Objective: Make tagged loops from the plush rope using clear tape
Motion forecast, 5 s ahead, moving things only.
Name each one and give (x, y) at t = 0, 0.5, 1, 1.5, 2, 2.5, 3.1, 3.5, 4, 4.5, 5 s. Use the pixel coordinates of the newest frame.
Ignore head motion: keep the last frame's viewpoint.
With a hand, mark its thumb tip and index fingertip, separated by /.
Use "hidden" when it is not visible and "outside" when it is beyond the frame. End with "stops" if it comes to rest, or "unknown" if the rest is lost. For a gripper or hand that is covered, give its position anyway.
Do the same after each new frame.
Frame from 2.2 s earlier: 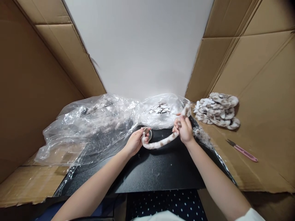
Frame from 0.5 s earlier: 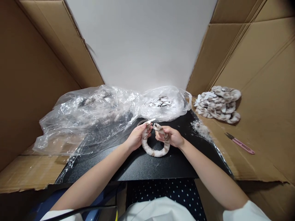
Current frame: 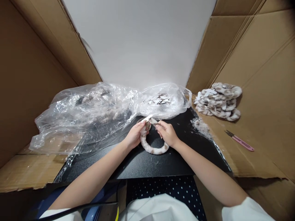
white and brown plush rope with tag: (154, 140) (154, 142) (154, 143) (153, 141) (159, 146) (158, 142) (163, 148) (166, 148) (168, 149) (167, 149) (165, 150)
left hand: (147, 121)/(150, 123) (150, 126)/(151, 126) (151, 127)/(152, 125) (151, 127)/(152, 125) (147, 130)/(144, 134) (149, 127)/(146, 129) (154, 133)/(151, 138) (157, 139)/(155, 135) (159, 141)/(156, 133) (156, 139)/(155, 133) (147, 129)/(146, 131)
right hand: (156, 125)/(157, 131) (154, 128)/(154, 134) (152, 128)/(151, 131) (151, 128)/(151, 131) (154, 132)/(160, 138) (154, 131)/(159, 135) (152, 138)/(150, 130) (155, 136)/(150, 128) (154, 135)/(155, 134) (157, 137)/(157, 135) (157, 127)/(157, 126)

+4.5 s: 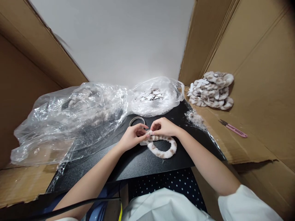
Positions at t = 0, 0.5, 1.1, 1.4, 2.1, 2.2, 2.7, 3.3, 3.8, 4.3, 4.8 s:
clear tape roll: (137, 124) (139, 122) (140, 120) (140, 119) (139, 120) (138, 120) (133, 116) (129, 121) (136, 121) (128, 127) (129, 134)
strip of tape: hidden hidden hidden hidden hidden hidden hidden (140, 122) (148, 125) (141, 126) (158, 148)
left hand: (150, 136)/(149, 130) (140, 128)/(139, 129) (142, 128)/(143, 129) (142, 128)/(143, 128) (140, 126)/(139, 127) (137, 126)/(137, 128) (133, 120)/(133, 125) (136, 124)/(138, 126) (140, 124)/(139, 128) (136, 122)/(131, 130) (136, 128)/(130, 140)
right hand: (151, 135)/(151, 133) (150, 124)/(150, 124) (145, 124)/(148, 124) (145, 123)/(149, 122) (143, 131)/(145, 136) (144, 127)/(148, 131) (138, 150)/(143, 154) (144, 120)/(148, 125) (148, 127)/(158, 128) (144, 126)/(150, 130) (163, 143)/(168, 151)

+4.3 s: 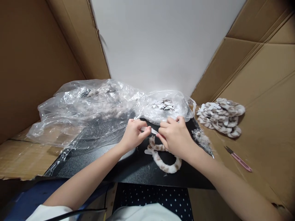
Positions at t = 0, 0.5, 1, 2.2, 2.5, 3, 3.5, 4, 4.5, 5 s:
white and brown plush rope with tag: (165, 158) (165, 158) (164, 158) (164, 147) (163, 148) (165, 146) (163, 142) (168, 142) (168, 145) (167, 145)
clear tape roll: (140, 130) (139, 137) (134, 128) stops
strip of tape: (154, 132) (169, 159) (177, 133) (163, 134) (162, 135) hidden hidden hidden hidden hidden
left hand: (150, 127)/(143, 134) (148, 133)/(141, 143) (149, 144)/(146, 145) (162, 134)/(161, 135) (163, 136)/(160, 135) (164, 136)/(163, 135) (164, 137)/(161, 138) (168, 145)/(164, 148) (166, 145)/(167, 148) (166, 142)/(166, 144)
right hand: (158, 134)/(162, 138) (176, 155)/(178, 164) (168, 150)/(173, 133) (165, 137)/(165, 143) (162, 137)/(165, 145) (163, 136)/(164, 143) (162, 140)/(163, 144) (175, 133)/(175, 131) (162, 136)/(162, 138) (164, 135)/(165, 136)

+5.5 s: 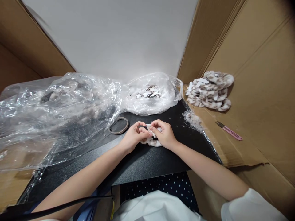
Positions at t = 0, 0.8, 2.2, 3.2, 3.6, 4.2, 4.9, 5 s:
white and brown plush rope with tag: (153, 136) (151, 139) (149, 132) (152, 131) (152, 128) (155, 126) (154, 123) (153, 123)
left hand: (154, 133)/(146, 127) (153, 132)/(148, 130) (149, 132)/(143, 126) (153, 133)/(147, 130) (152, 131)/(146, 129) (149, 134)/(149, 137) (151, 133)/(149, 136) (152, 133)/(147, 134)
right hand: (150, 127)/(151, 129) (151, 131)/(150, 134) (154, 134)/(150, 139) (155, 129)/(157, 134) (155, 128)/(156, 133) (155, 125)/(155, 128) (151, 127)/(151, 130) (151, 127)/(152, 130)

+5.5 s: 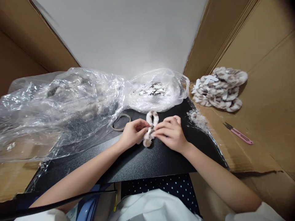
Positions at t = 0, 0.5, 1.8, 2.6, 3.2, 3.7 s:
white and brown plush rope with tag: (150, 129) (154, 130) (155, 134) (151, 130) (154, 131) (155, 129)
left hand: (149, 128)/(149, 126) (144, 124)/(145, 125) (158, 136)/(156, 129) (154, 128)/(151, 131) (154, 130)/(153, 130) (151, 130)/(148, 132)
right hand: (154, 133)/(154, 136) (149, 139)/(158, 138) (155, 131)/(160, 137) (154, 129)/(153, 131) (154, 129)/(155, 133) (155, 129)/(163, 123)

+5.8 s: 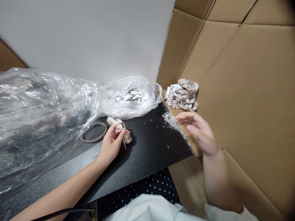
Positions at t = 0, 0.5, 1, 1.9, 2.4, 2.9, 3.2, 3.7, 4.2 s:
white and brown plush rope with tag: (119, 130) (123, 131) (126, 132) (126, 134) (127, 134) (126, 133) (127, 132) (137, 129) (138, 136)
pink thread snips: hidden (194, 123) (157, 127) (135, 133) (134, 133) (151, 119) (190, 118) (199, 125) (199, 125)
left hand: (127, 130)/(122, 124) (130, 132)/(129, 125) (132, 133)/(134, 128) (130, 135)/(127, 133) (131, 136)/(129, 134) (128, 133)/(126, 132) (123, 128)/(125, 124) (135, 127)/(140, 119) (138, 134)/(136, 142)
right hand: (183, 128)/(177, 122) (196, 124)/(196, 126) (158, 125)/(156, 131) (135, 134)/(137, 136) (133, 134)/(137, 137) (152, 120)/(151, 119) (187, 118)/(188, 119) (136, 132)/(140, 126) (136, 135)/(138, 138)

